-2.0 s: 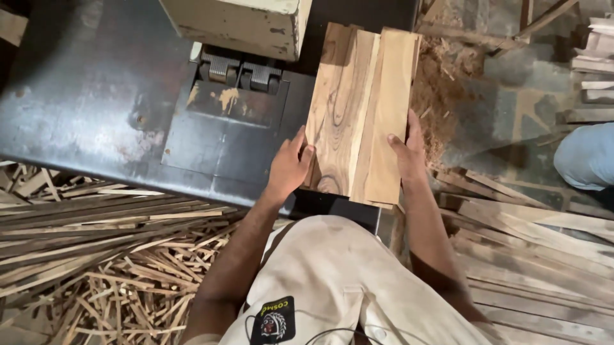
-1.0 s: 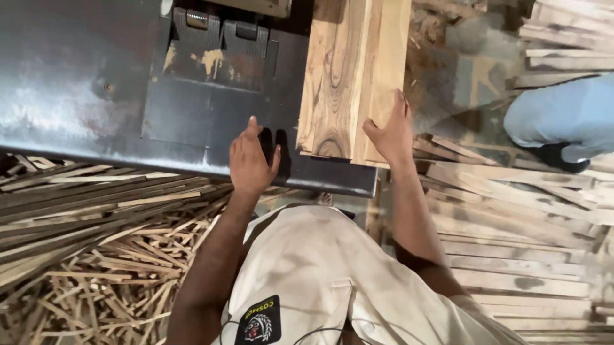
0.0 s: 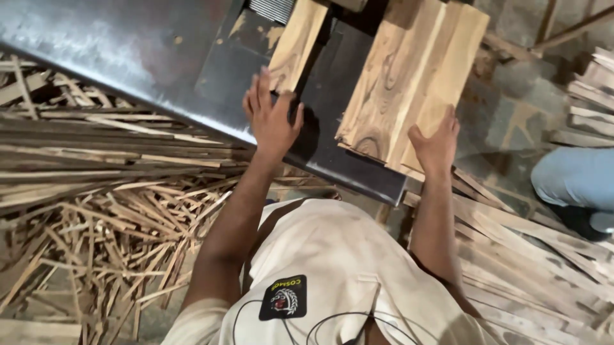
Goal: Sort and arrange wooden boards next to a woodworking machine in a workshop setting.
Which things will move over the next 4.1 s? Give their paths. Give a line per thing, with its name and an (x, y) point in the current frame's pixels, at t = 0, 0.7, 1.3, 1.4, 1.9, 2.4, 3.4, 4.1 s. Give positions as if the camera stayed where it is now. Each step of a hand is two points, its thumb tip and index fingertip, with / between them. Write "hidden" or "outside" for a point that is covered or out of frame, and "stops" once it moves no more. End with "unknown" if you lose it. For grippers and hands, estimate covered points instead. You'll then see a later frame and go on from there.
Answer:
pale wooden board with a darker end: (297, 43) (275, 97) (278, 100) (277, 102) (295, 78) (331, 100) outside hidden
left hand: (298, 107)/(292, 95) (236, 178)/(227, 172) (250, 174)/(240, 167) (251, 175)/(241, 168) (270, 156)/(248, 125) (291, 155)/(292, 135) outside (316, 138)/(317, 128)
right hand: (412, 129)/(452, 105) (411, 124)/(452, 101) (411, 122)/(452, 100) (410, 122)/(452, 100) (407, 125)/(448, 104) (413, 127)/(442, 109) (417, 140)/(447, 119) (420, 142)/(446, 123)

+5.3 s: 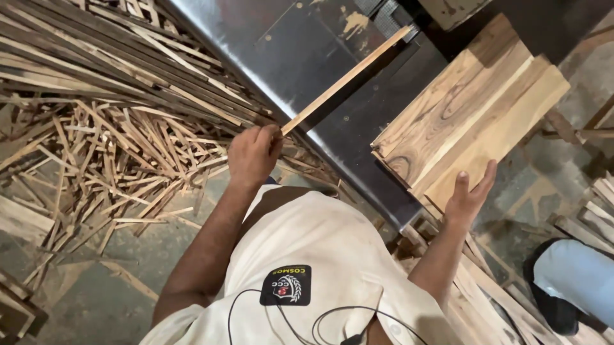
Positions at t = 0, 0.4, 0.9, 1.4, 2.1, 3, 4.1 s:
narrow pale wooden strip: (345, 81) (345, 83) (471, 112) (488, 117) (489, 121) (494, 130) (489, 119)
left hand: (282, 142)/(276, 129) (300, 142)/(297, 129) (417, 152)/(417, 136) (442, 170)/(449, 152) (432, 173)/(455, 163) (427, 206)/(456, 178) (432, 215)/(455, 188)

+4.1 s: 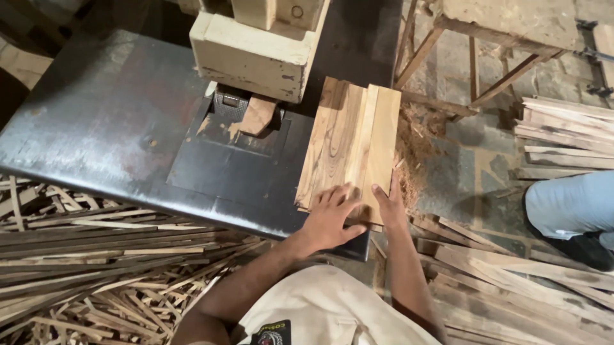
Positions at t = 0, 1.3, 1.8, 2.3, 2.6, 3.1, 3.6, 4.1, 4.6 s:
reddish wooden board: (257, 115) (235, 176) (243, 181) (253, 175) (263, 182) (339, 139) stops
yellowish wooden board with dark grain: hidden hidden hidden hidden (280, 96) (280, 96) (280, 96) (203, 166) (192, 198)
left hand: (361, 230)/(362, 200) (230, 240)/(195, 225) (216, 252)/(203, 245) (236, 244)/(215, 227) (236, 256)/(232, 244) (327, 188)/(313, 165) (335, 207)/(332, 175) (226, 224)/(216, 210) (212, 262)/(201, 261)
right hand: (374, 185)/(387, 164) (374, 172)/(390, 152) (373, 170)/(389, 150) (377, 174)/(393, 153) (382, 176)/(398, 159) (373, 173)/(387, 154) (371, 174)/(384, 153) stops

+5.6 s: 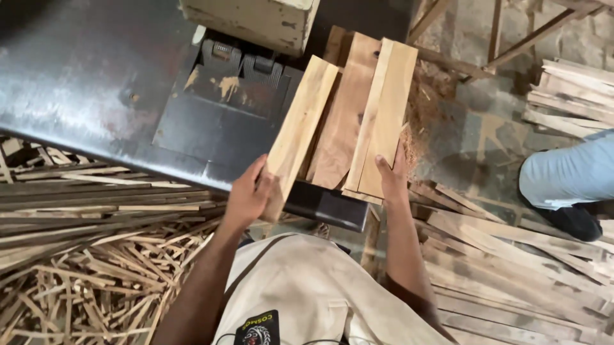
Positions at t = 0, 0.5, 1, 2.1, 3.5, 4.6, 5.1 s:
yellowish wooden board with dark grain: (299, 134) (322, 102) (320, 110) stops
plain tan wooden slat: hidden hidden (249, 72) (249, 72) (237, 160) (363, 131) (393, 124)
left hand: (265, 177)/(263, 157) (305, 139)/(296, 116) (305, 139)/(296, 114) (299, 181)/(280, 145) (197, 234)/(180, 225) (347, 170)/(349, 166) (384, 190)/(378, 166)
right hand: (377, 156)/(393, 135) (378, 154)/(398, 135) (376, 159)/(393, 140) (381, 159)/(396, 137) (385, 152)/(402, 128) (388, 158)/(395, 142) (376, 150)/(406, 130)

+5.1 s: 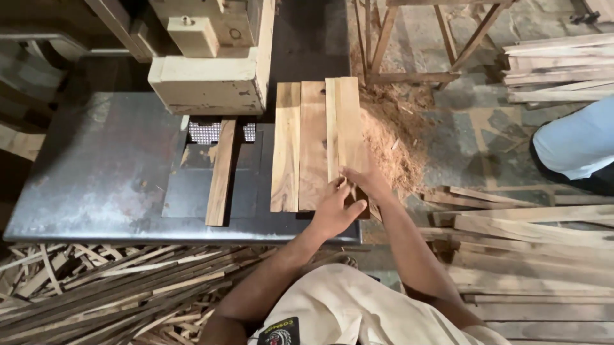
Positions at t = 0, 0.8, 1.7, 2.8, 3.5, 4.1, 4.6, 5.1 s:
brown grained wooden slat: (221, 172) (193, 206) (220, 212) (319, 145) stops
wide pale wooden board: hidden hidden hidden (206, 165) (200, 206) (191, 224) (206, 201) (260, 174)
left hand: (361, 202)/(349, 183) (216, 263)/(201, 259) (235, 269)/(230, 258) (323, 222)/(312, 192) (226, 259)/(198, 247) (201, 297)/(188, 294) (212, 264)/(184, 245) (252, 216)/(245, 195)
right hand: (344, 169)/(366, 143) (344, 166)/(356, 137) (347, 174)/(362, 143) (349, 168)/(357, 145) (333, 167)/(358, 132) (331, 169)/(354, 135) (335, 174)/(361, 138) (335, 180)/(374, 141)

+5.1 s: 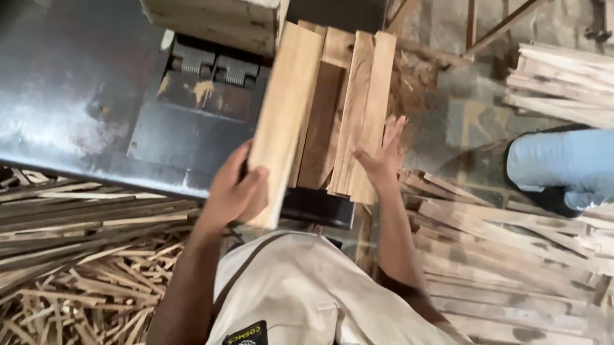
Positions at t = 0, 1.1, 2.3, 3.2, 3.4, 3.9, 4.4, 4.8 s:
wide pale wooden board: (283, 123) (314, 104) stops
wooden board with a wavy edge: hidden (211, 64) (201, 127) (196, 141) (205, 154) (204, 154) (200, 141) (201, 130)
left hand: (263, 168)/(256, 141) (236, 190)/(221, 163) (205, 190)/(195, 185) (200, 207)/(180, 212) (194, 230)/(179, 229) (184, 237)/(172, 208) (189, 218)/(169, 196) (196, 202)/(180, 170)
right hand: (351, 149)/(404, 119) (353, 140)/(387, 114) (353, 141)/(372, 119) (349, 136)/(360, 115) (356, 132)/(374, 114) (357, 138)/(376, 114) (354, 140)/(381, 117) (352, 141)/(376, 118)

